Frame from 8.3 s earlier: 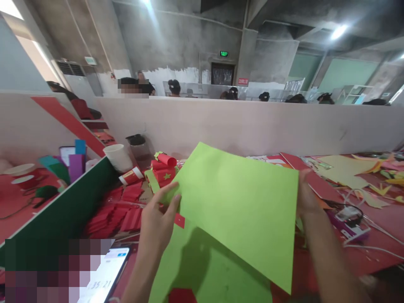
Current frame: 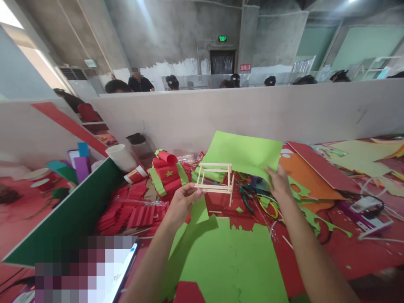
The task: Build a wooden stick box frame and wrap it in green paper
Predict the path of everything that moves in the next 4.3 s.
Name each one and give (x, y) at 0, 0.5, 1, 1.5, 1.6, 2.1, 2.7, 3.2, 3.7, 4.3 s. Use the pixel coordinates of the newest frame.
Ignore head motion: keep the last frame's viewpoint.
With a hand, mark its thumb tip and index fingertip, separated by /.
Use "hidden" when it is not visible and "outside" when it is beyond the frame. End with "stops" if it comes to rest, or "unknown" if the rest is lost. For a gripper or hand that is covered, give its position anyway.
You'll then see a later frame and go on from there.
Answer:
wooden stick box frame: (215, 178) (212, 176) (202, 169) (204, 181) (206, 181) (208, 184) (208, 185) (214, 188) (211, 193) (215, 197)
rectangular green paper sheet: hidden (247, 159) (225, 175) (214, 196) (214, 196) (214, 196) (214, 196) (215, 196) (213, 198) (215, 204)
loose thin wooden stick: (232, 190) (224, 195) (222, 181) (221, 190) (222, 191) (222, 195) (263, 186) hidden hidden hidden
left hand: (202, 192)/(201, 189) (195, 189)/(193, 186) (189, 186)/(188, 183) (194, 197)/(191, 194) (195, 198)/(192, 196) (198, 199)/(196, 197) (198, 199)/(197, 197) (205, 199)/(203, 199) (197, 206)/(197, 199) (178, 201)/(179, 198)

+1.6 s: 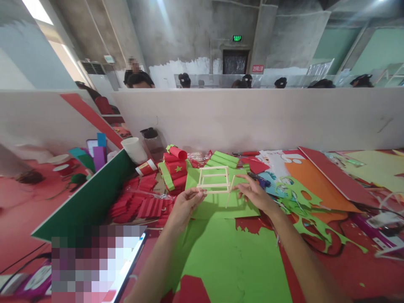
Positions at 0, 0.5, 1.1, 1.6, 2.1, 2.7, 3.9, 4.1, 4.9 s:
wooden stick box frame: (214, 180) (216, 183) (216, 184) (221, 187) (218, 192) (221, 197) (219, 206) (216, 209) (214, 210)
rectangular green paper sheet: (222, 195) (222, 195) (222, 195) (223, 196) (221, 197) (223, 203) (217, 218) (217, 220) (214, 220)
long green paper offcut strip: (184, 209) (184, 209) (184, 209) (184, 209) (184, 209) hidden (161, 208) (167, 194) (243, 159)
loose thin wooden stick: (230, 191) (231, 195) (273, 190) hidden hidden hidden hidden hidden hidden
left hand: (204, 195)/(201, 193) (207, 197)/(204, 195) (207, 197)/(204, 195) (212, 198)/(210, 198) (204, 204)/(204, 197) (186, 197)/(187, 194) (166, 197)/(175, 187) (174, 182)/(183, 176) (220, 172)/(224, 169)
right hand: (239, 185)/(236, 177) (235, 186)/(232, 189) (263, 176)/(264, 171) (244, 186)/(244, 177) (244, 186)/(240, 179) (249, 189)/(243, 184) (227, 194)/(223, 195) (224, 194)/(220, 195) (254, 159)/(259, 157)

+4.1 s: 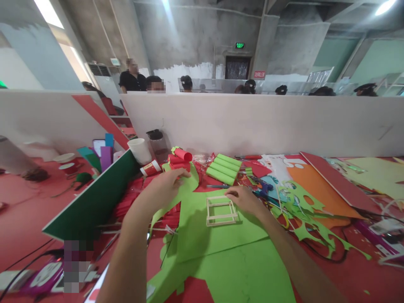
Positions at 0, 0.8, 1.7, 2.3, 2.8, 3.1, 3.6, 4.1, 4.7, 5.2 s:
rectangular green paper sheet: (222, 221) (219, 222) (219, 222) (219, 222) (217, 222) (218, 222) (217, 221) (217, 215) stops
long green paper offcut strip: (177, 194) (248, 162) (245, 176) stops
left hand: (181, 183)/(189, 178) (225, 175)/(229, 171) (212, 196)/(210, 198) (211, 193)/(210, 197) (211, 195)/(213, 197) (211, 196)/(215, 197) (208, 195)/(213, 197) (209, 186)/(209, 191) (210, 186)/(210, 191) (214, 194)/(213, 194)
right hand: (229, 196)/(224, 197) (258, 162)/(263, 160) (222, 196)/(216, 190) (215, 212)/(210, 195) (213, 216)/(210, 200) (212, 217)/(212, 200) (213, 217)/(212, 195) (214, 219)/(213, 192) stops

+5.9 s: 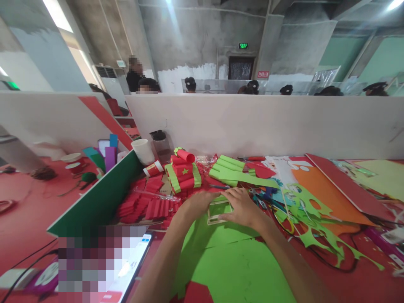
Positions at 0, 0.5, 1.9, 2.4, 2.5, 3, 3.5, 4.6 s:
wooden stick box frame: (219, 210) (222, 210) (227, 209) stops
left hand: (209, 201)/(221, 196) (226, 219)/(224, 194) (224, 217)/(226, 196) stops
right hand: (219, 219)/(220, 194) (222, 218)/(221, 197) (241, 198)/(237, 192) (236, 197)/(234, 192) (237, 196)/(236, 194) (244, 203)/(240, 192) (248, 202)/(243, 190) (241, 195)/(245, 180)

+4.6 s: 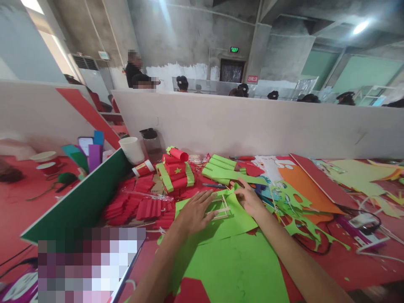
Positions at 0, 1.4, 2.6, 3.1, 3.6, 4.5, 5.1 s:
rectangular green paper sheet: (220, 217) (218, 217) (218, 218) (220, 220) (218, 221) (216, 225) (217, 225)
right hand: (234, 192)/(236, 178) (237, 195)/(225, 191) (223, 193)/(217, 187) (221, 194)/(214, 188) (217, 195)/(213, 184) (230, 211)/(222, 211) (226, 194)/(220, 189)

